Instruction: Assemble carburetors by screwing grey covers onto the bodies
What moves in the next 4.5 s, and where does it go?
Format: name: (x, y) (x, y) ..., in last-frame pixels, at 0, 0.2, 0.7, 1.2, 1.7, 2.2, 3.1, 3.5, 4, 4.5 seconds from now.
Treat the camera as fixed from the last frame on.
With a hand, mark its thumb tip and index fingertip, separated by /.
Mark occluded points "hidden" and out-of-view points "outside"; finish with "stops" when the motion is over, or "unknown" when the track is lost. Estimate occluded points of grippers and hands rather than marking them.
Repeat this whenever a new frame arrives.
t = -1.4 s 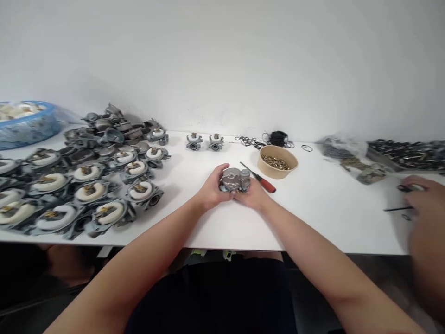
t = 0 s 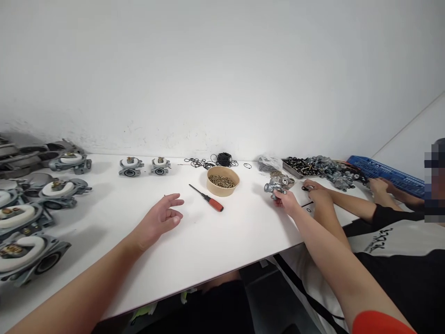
assembled carburetor with grey cover: (275, 188) (267, 187) (262, 181) (321, 199) stops
carburetor body with white float: (131, 167) (131, 167) (131, 167) (131, 167) (131, 167) (130, 170) (177, 189) (186, 211) (185, 215) (182, 220)
left hand: (180, 214)/(180, 196) (179, 212)/(180, 195) (180, 212)/(180, 197) (187, 219)/(185, 204) (188, 238)/(181, 232) (194, 249)/(194, 235) (176, 210)/(165, 193) (181, 230)/(187, 211) stops
right hand: (272, 189)/(271, 190) (267, 187)/(267, 188) (264, 179)/(266, 179) (273, 186)/(275, 187) (166, 189)/(170, 189) (127, 170)/(128, 162) (175, 195)/(185, 181) (178, 218)/(193, 208) (192, 224)/(197, 209) (188, 232)/(193, 220)

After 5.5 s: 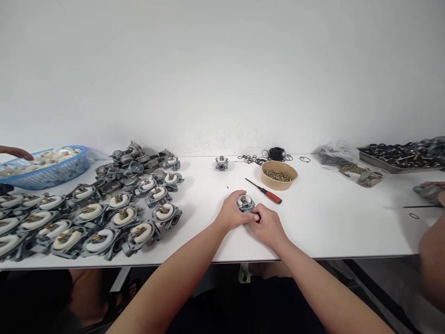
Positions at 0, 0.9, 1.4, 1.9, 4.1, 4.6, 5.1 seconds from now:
grey metal carburetor cover: hidden hidden hidden hidden (146, 161) (146, 155) (170, 156)

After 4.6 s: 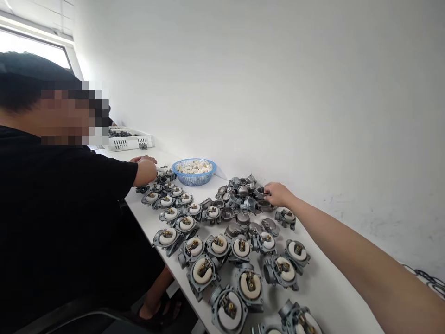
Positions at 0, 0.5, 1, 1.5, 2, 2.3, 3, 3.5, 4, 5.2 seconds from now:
grey metal carburetor cover: (265, 193) (346, 241) hidden hidden hidden hidden outside outside outside outside
right hand: (262, 197)/(263, 193) (371, 262)/(361, 262) unknown

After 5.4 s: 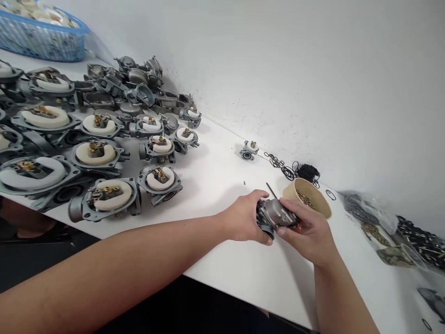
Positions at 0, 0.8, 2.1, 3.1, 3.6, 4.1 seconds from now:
grey metal carburetor cover: (279, 213) (279, 213) (285, 215) (278, 212) (273, 212) (270, 211)
left hand: (275, 246)/(269, 198) (280, 247)/(276, 202) (283, 248)/(276, 200) (276, 239)/(271, 196) (273, 242)/(271, 198) (272, 236)/(272, 202)
right hand: (278, 227)/(280, 201) (286, 223)/(284, 207) (295, 223)/(293, 207) (281, 234)/(280, 203) (269, 229)/(271, 203) (266, 228)/(270, 203)

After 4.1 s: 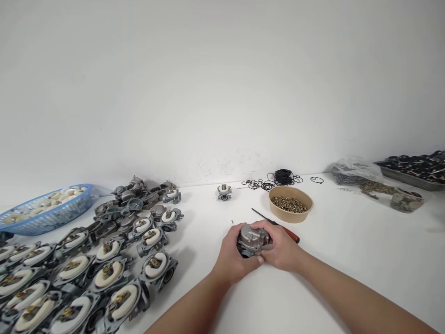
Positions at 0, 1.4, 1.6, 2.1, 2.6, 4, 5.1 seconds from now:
right hand: (259, 256)/(250, 231) (261, 244)/(249, 228) (261, 243)/(249, 227) (262, 242)/(249, 228) (261, 243)/(249, 228) (270, 223)/(264, 216) (282, 201)/(284, 199)

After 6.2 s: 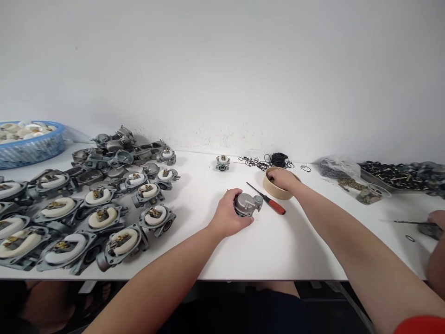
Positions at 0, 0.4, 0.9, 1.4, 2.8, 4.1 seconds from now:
small brass screw: hidden hidden hidden (272, 172) (255, 212) (248, 211)
right hand: (269, 184)/(271, 180) (269, 184)/(270, 180) (270, 178)/(272, 175) (271, 174)/(273, 172) (260, 215)/(258, 213) (256, 214)/(250, 214)

